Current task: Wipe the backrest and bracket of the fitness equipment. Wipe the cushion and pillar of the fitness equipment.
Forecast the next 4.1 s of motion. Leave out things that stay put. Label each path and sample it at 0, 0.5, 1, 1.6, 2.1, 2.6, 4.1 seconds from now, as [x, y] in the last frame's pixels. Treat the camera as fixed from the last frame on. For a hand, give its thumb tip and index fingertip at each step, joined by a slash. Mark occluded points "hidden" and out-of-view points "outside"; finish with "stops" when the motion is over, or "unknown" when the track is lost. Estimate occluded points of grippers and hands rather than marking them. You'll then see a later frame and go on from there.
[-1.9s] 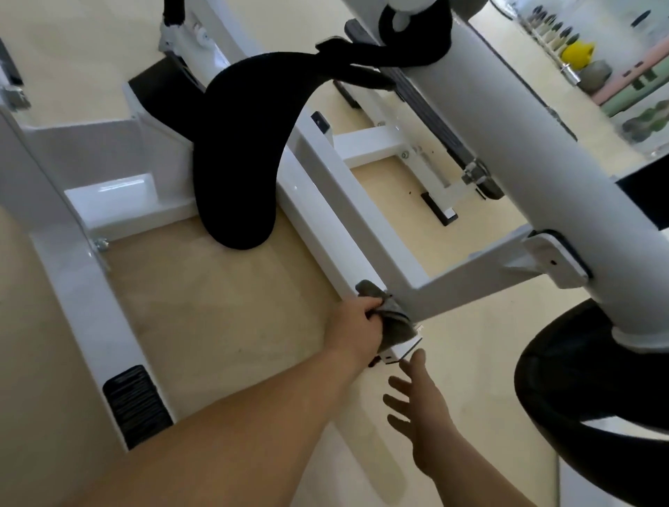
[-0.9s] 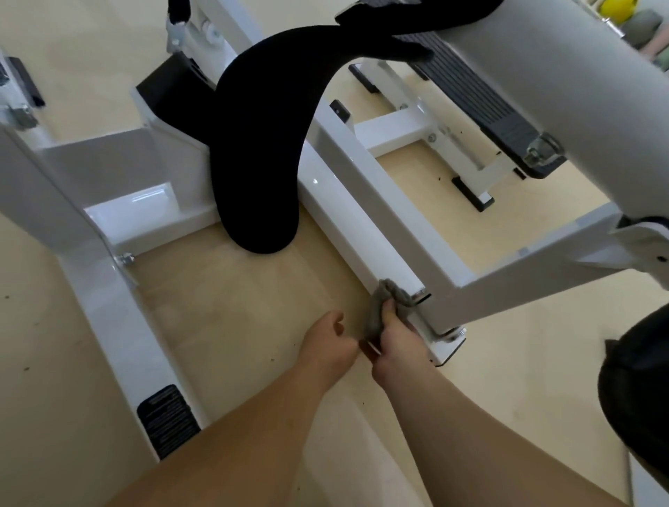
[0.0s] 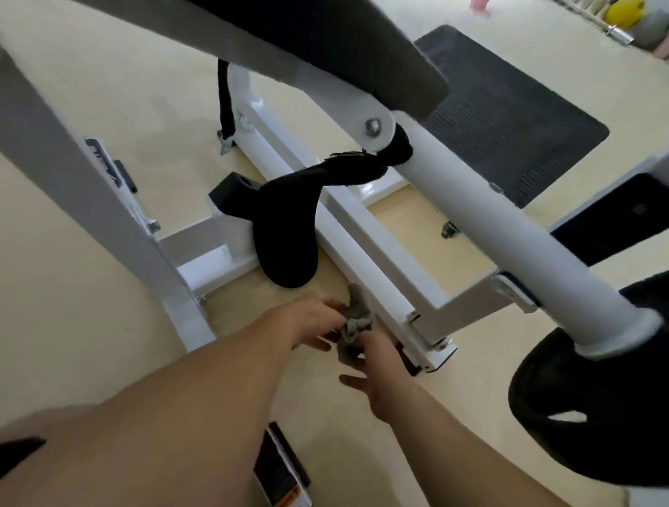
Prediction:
gray cleaning cloth: [355, 324] [452, 412] hidden hidden hidden hidden hidden
left hand: [349, 328]/[354, 314] [447, 425]/[423, 397] unknown
right hand: [353, 343]/[348, 332] [455, 399]/[441, 400] unknown

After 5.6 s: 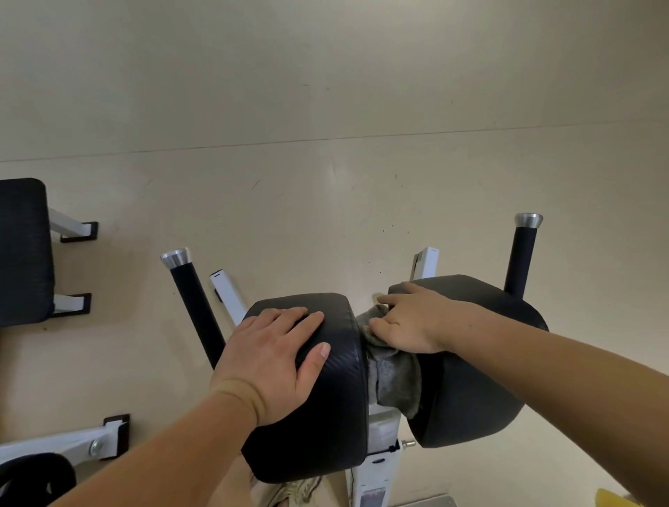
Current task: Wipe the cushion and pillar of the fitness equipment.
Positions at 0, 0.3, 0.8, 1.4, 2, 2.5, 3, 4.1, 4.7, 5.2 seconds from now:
gray cleaning cloth: [391, 364] [392, 370] [395, 375] [394, 378] [396, 391] [401, 406] [406, 398] [404, 434] outside [367, 483]
left hand: [324, 341]/[319, 311] [323, 343]/[319, 311] [324, 342]/[320, 311] [323, 343]/[320, 310] [324, 344]/[324, 314] [325, 343]/[324, 313] [325, 343]/[324, 314] [361, 414]/[368, 375] [355, 494]/[410, 476] [320, 482]/[341, 465]
right hand: [371, 318]/[388, 334] [377, 329]/[399, 352] [385, 347]/[382, 351] [397, 406]/[397, 415] [386, 413]/[398, 379] [385, 416]/[385, 391] [377, 411]/[376, 380] [366, 427]/[386, 400] outside [369, 488]/[379, 464]

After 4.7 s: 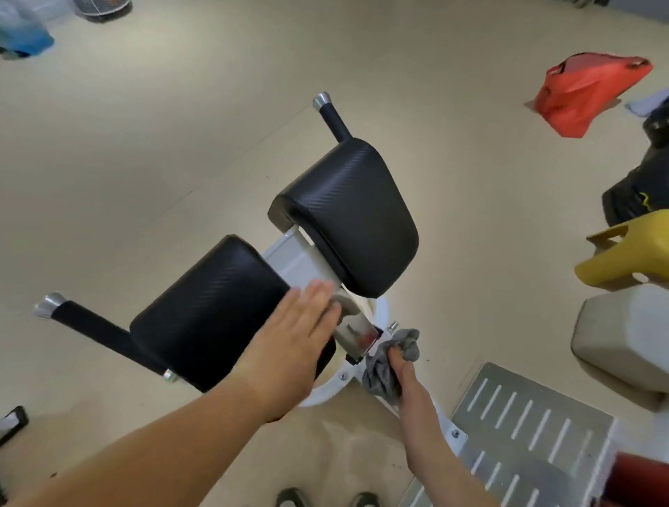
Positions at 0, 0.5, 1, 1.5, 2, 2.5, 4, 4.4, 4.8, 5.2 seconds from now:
gray cleaning cloth: [389, 364] [374, 374] [385, 363] [382, 355] [408, 413] [420, 433] [425, 438] [377, 367] [396, 391] [378, 368]
left hand: [315, 344]/[339, 294] [338, 405]/[348, 380] [348, 367]/[350, 353] [353, 375]/[349, 354] [370, 398]/[359, 374] [388, 399]/[367, 374] [387, 412]/[373, 384] [353, 379]/[341, 357] [341, 385]/[329, 362] [358, 391]/[347, 367]
right hand: [395, 349]/[374, 355] [376, 374]/[375, 354] [380, 372]/[388, 351] [369, 363]/[386, 334] [405, 406]/[420, 383] [429, 420]/[438, 400] [439, 431]/[445, 412] [367, 376]/[379, 345] [384, 405]/[401, 382] [367, 377]/[383, 348]

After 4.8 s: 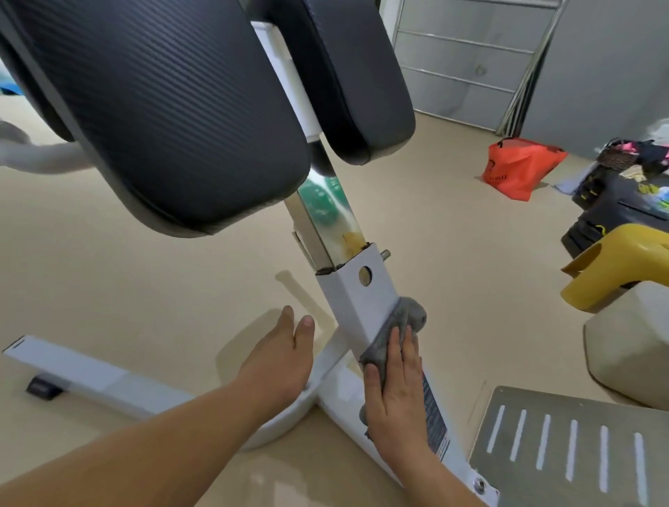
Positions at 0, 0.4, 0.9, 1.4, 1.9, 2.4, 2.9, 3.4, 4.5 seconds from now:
gray cleaning cloth: [393, 340] [366, 286] [396, 374] [307, 387] [350, 331] [331, 319] [346, 309] [350, 311] [408, 428]
left hand: [306, 314]/[287, 300] [333, 327]/[314, 309] [346, 323]/[347, 340] [304, 326]/[306, 338] [341, 282]/[352, 279] [340, 317]/[315, 269] [361, 304]/[314, 280] [364, 313]/[322, 284] [416, 408]/[382, 385]
right hand: [374, 364]/[399, 326] [349, 295]/[372, 259] [386, 378]/[401, 332] [399, 322]/[390, 297] [379, 321]/[380, 284] [376, 319]/[374, 285] [377, 324]/[384, 286] [399, 361]/[407, 323] [449, 432]/[448, 407]

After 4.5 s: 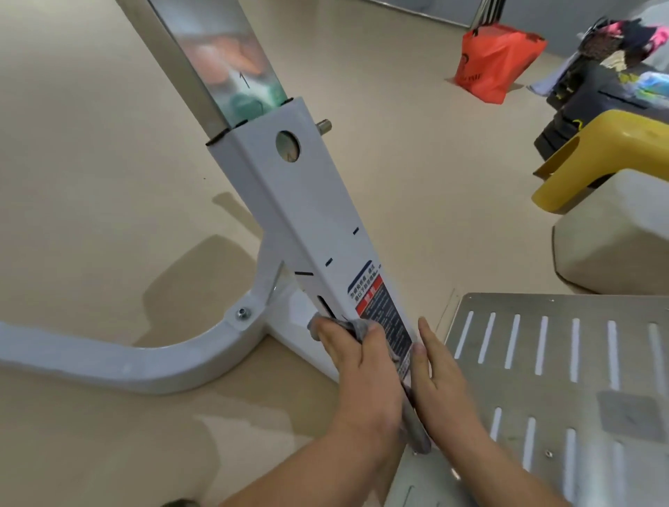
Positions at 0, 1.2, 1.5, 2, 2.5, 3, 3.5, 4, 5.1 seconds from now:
gray cleaning cloth: [364, 345] [391, 417] [375, 402] [368, 418] [336, 430] [307, 340] [301, 332] [291, 344] [280, 367]
left hand: [373, 321]/[331, 301] [410, 412]/[378, 393] [408, 408]/[369, 383] [417, 422]/[384, 386] [325, 396]/[321, 384] [321, 367]/[323, 332] [322, 357]/[331, 334] [334, 359]/[334, 328] [287, 389]/[283, 360]
right hand: [414, 344]/[413, 317] [428, 388]/[416, 360] [427, 388]/[416, 363] [432, 372]/[416, 359] [405, 349]/[413, 317] [391, 323]/[408, 295] [393, 329]/[408, 297] stops

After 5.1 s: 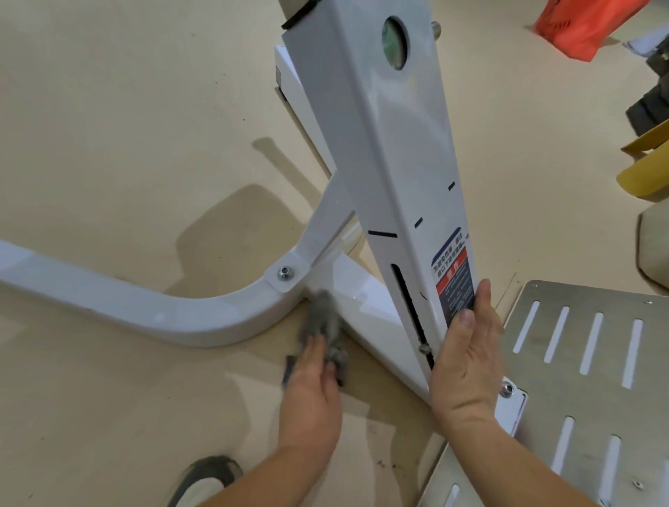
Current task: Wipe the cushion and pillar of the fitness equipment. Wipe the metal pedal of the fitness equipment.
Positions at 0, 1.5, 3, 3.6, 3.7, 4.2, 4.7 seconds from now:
gray cleaning cloth: [319, 337] [442, 442] [497, 446] [627, 408] outside outside outside
left hand: [326, 361]/[322, 330] [442, 428]/[417, 378] [480, 443]/[502, 414] [636, 351]/[662, 349] outside outside outside
right hand: [470, 317]/[487, 282] [463, 316]/[485, 276] [513, 349]/[478, 349] outside outside outside outside

